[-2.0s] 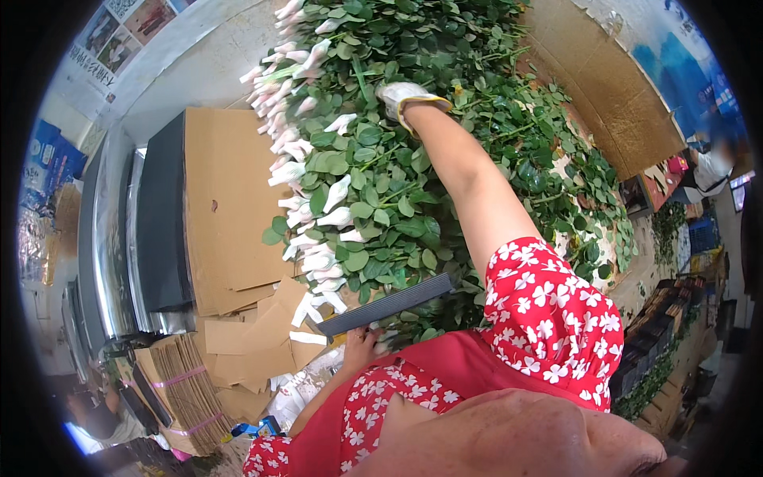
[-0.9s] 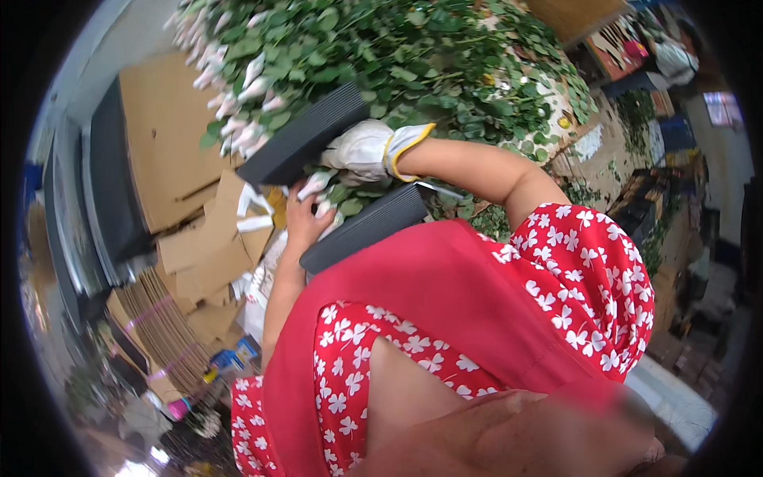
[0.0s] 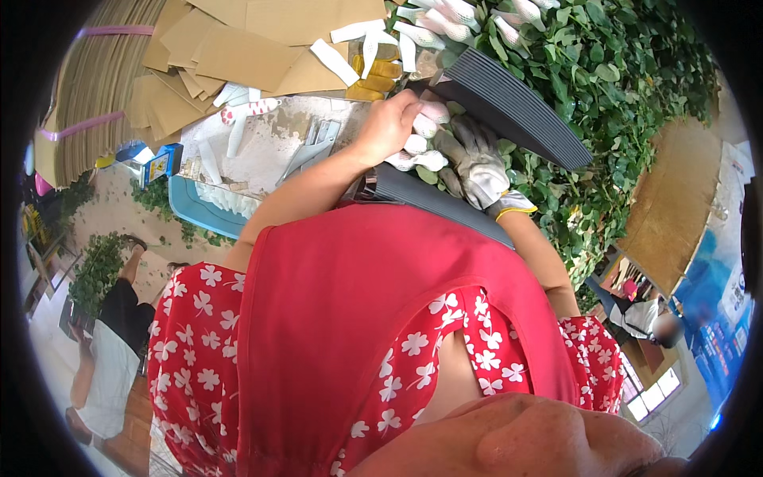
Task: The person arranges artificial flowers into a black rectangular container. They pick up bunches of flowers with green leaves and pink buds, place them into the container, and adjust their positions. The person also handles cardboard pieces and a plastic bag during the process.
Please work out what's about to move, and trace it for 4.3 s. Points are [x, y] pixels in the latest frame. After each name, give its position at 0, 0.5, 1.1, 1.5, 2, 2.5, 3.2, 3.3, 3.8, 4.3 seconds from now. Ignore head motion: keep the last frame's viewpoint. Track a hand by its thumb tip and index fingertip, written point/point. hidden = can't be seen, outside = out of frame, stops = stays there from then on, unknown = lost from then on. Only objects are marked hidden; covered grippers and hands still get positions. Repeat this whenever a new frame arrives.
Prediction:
bunch of pink roses: [435, 145] [436, 144] [437, 145] [435, 146] [437, 148] [438, 147] [429, 151] [427, 150] [424, 158] [451, 167]
single pink rose: hidden hidden [435, 109] [437, 107] [437, 109] [452, 113] [452, 113] [452, 113] [446, 117] [628, 49]
white mesh bud sleeve: [415, 161] [415, 161] [415, 161] [415, 161] [311, 137] hidden hidden hidden hidden hidden
left hand: [417, 105]/[408, 102] [415, 100]/[404, 93] [338, 122]/[335, 98] [342, 136]/[341, 114] [338, 147]/[349, 119] [394, 169]/[413, 147] [400, 153]/[412, 143] [401, 152]/[412, 143] [398, 154]/[416, 140] [403, 139]/[411, 130]
right hand: [446, 170]/[437, 136] [448, 172]/[438, 138] [447, 171]/[438, 139] [446, 170]/[438, 139] [447, 168]/[436, 138] [486, 180]/[489, 162] [433, 148]/[435, 138] [438, 156]/[438, 142] [440, 120]/[439, 112] [594, 67]/[600, 55]

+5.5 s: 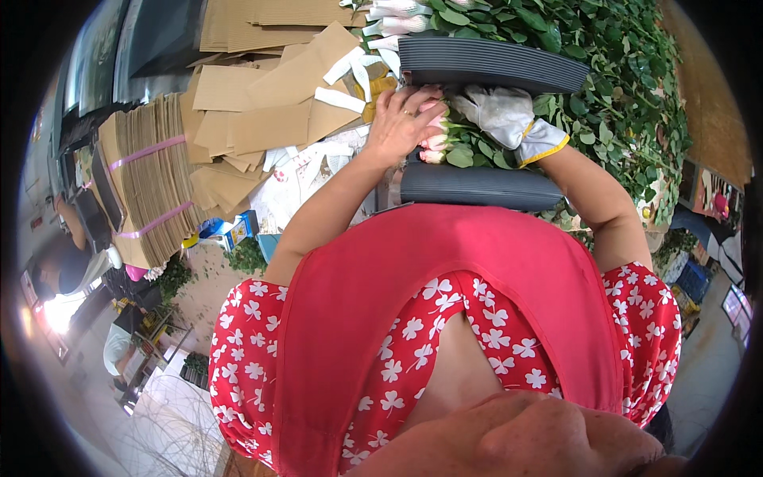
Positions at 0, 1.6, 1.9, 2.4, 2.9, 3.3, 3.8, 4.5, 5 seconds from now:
bunch of pink roses: [463, 138] [457, 126] [451, 129] [458, 127] [482, 122] [485, 121] hidden hidden hidden
black corrugated sheet: [167, 36] [167, 36] [167, 36] [167, 36] [167, 36] [136, 51] [489, 60] [485, 29] [486, 37]
small brown cardboard piece: hidden hidden hidden hidden hidden hidden [276, 87] [246, 109] [451, 123]
left hand: [438, 132]/[441, 107] [435, 148]/[438, 119] [436, 148]/[436, 122] [434, 142]/[437, 114] [447, 144]/[448, 108] [444, 138]/[449, 125] [422, 125]/[408, 135] [450, 153]/[455, 103] [438, 126]/[448, 97]
right hand: [465, 107]/[458, 95] [465, 158]/[474, 165] [460, 125]/[461, 120] [462, 114]/[444, 99] [217, 30]/[214, 19] outside [476, 138]/[456, 109] [263, 84]/[254, 80] [470, 118]/[481, 129]

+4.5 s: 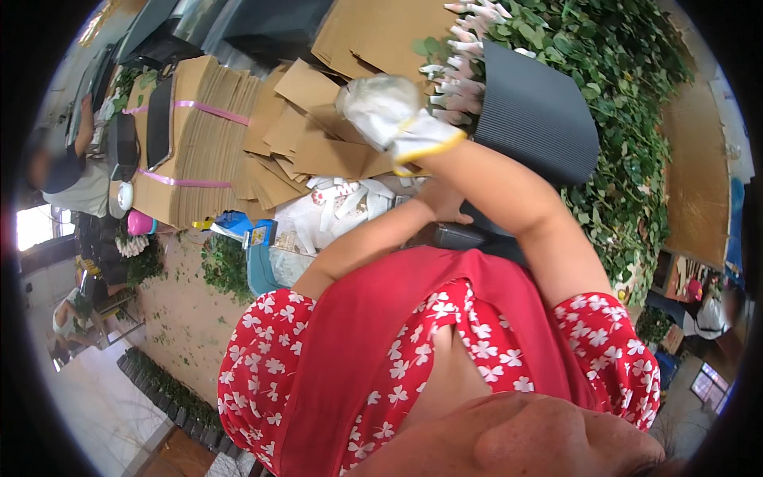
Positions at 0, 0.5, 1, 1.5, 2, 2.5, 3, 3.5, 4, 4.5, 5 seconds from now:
black corrugated sheet: [531, 125] [530, 132] [541, 132] [563, 112] [602, 124] stops
small brown cardboard piece: [334, 122] [480, 194] [482, 201] [477, 179] [478, 198] [490, 178] stops
single pink rose: hidden hidden hidden hidden [579, 46] [482, 214] [472, 222] [475, 215] [467, 206] [472, 217] [478, 222]
pair of pink roses: hidden hidden hidden hidden hidden hidden hidden [588, 72] [657, 163] [484, 189] [492, 206]
left hand: [470, 220]/[485, 180] [466, 196]/[480, 173] [461, 221]/[484, 183] [439, 213]/[446, 196] [456, 223]/[458, 221] [464, 176]/[466, 192] [444, 222]/[461, 203] [452, 214]/[464, 199] [445, 208]/[455, 199] [450, 218]/[463, 207] [452, 220]/[470, 206]
right hand: [356, 109]/[348, 102] [499, 192]/[504, 203] [494, 190]/[489, 199] [486, 209]/[475, 203] [648, 89]/[646, 81] [550, 256]/[550, 245] [563, 137]/[563, 130] [596, 125]/[592, 127] [679, 218]/[679, 218] [539, 224]/[538, 202] [558, 225]/[556, 216]

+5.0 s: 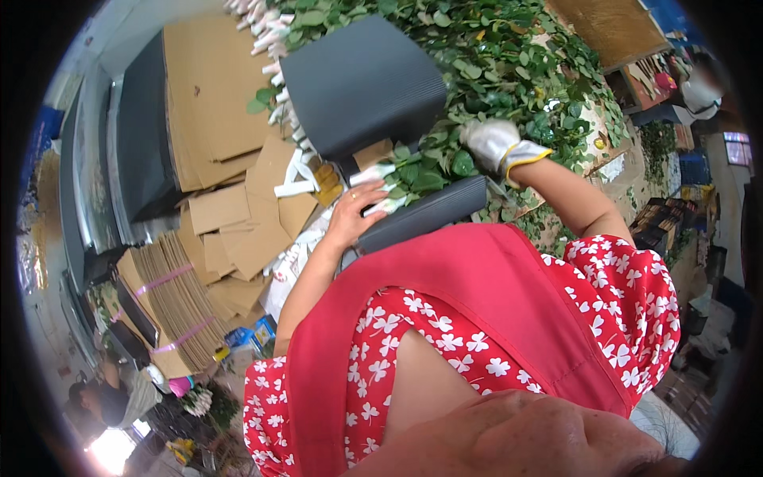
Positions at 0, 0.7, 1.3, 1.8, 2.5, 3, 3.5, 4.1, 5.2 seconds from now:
single pink rose: [403, 199] [395, 205] [393, 209] [390, 203] [392, 211] [391, 206] [391, 204] [397, 195] [398, 201]
pair of pink roses: [405, 176] [399, 186] [400, 190] [398, 184] [398, 191] [396, 188] [398, 184] [397, 170] [387, 178]
left hand: [383, 215]/[385, 194] [366, 207]/[366, 172] [371, 211]/[371, 175] [370, 206]/[367, 173] [375, 212]/[364, 180] [371, 205]/[363, 174] [374, 200]/[363, 167] [380, 195]/[373, 162] [363, 170]/[357, 173]
right hand: [477, 140]/[470, 133] [469, 88]/[470, 87] outside [434, 56]/[433, 54] outside [427, 69]/[419, 49] [404, 41]/[405, 37] [464, 124]/[462, 121] [400, 182]/[379, 163]

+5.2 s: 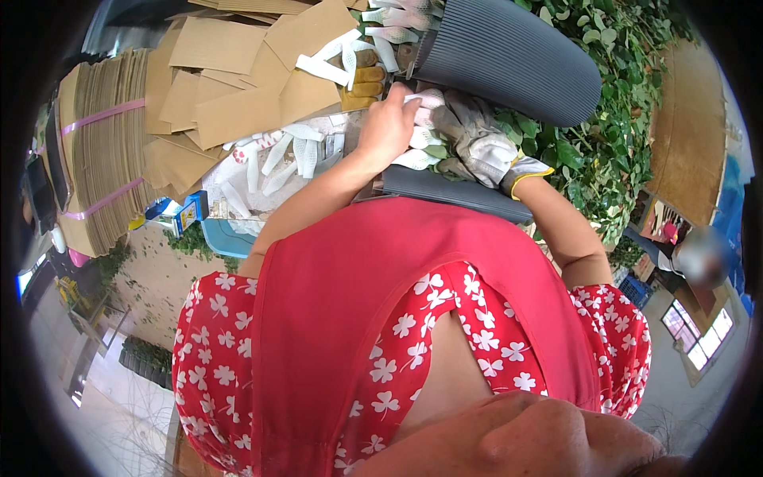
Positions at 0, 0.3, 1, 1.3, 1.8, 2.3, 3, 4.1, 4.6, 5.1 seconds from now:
pair of pink roses: [436, 129] [433, 127] [432, 133] [431, 132] [432, 136] [431, 141] [420, 144] [433, 139] stops
bunch of white mesh bud sleeves: [420, 113] [328, 83] hidden hidden hidden hidden hidden hidden hidden hidden
left hand: [418, 102]/[407, 99] [315, 73]/[311, 76] [409, 152]/[418, 128] [414, 144]/[423, 127] [416, 153]/[424, 143] [411, 147]/[422, 136] [405, 133]/[416, 124] [415, 129]/[429, 99] [411, 129]/[425, 97] [411, 129]/[422, 93]
right hand: [444, 142]/[441, 111] [439, 130]/[436, 95] [446, 147]/[443, 99] [445, 166]/[449, 162] [449, 132]/[449, 122] [451, 114]/[448, 100] [452, 131]/[445, 105] [464, 155]/[466, 133] stops

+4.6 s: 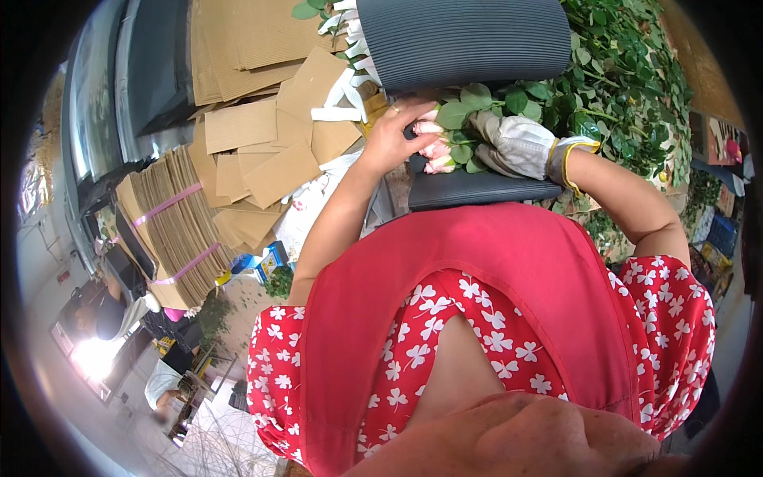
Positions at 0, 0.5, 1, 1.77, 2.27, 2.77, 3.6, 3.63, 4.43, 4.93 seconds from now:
black corrugated sheet: [463, 43] [463, 43] [463, 43] [463, 43] [463, 43] [463, 43] [463, 43] [463, 43] [463, 43] [476, 30]
single pink rose: hidden hidden hidden [526, 3] [437, 111] [511, 96] [443, 98] stops
white mesh bud sleeve: hidden hidden hidden outside [406, 121] [438, 119] [460, 132] [460, 132] [460, 132] hidden
left hand: [433, 138]/[433, 104] [433, 138]/[429, 101] [429, 136]/[429, 103] [430, 135]/[429, 105] [437, 140]/[435, 117] [433, 117]/[440, 104] [441, 137]/[441, 109] [442, 137]/[442, 109] [442, 152]/[440, 125] [445, 152]/[441, 122]
right hand: [488, 148]/[478, 122] [487, 151]/[477, 124] [561, 76]/[558, 66] [705, 131]/[709, 99] [464, 121]/[455, 108] [534, 110]/[535, 104] [473, 99]/[448, 87] [473, 100]/[449, 89] [480, 134]/[464, 106] [535, 4]/outside

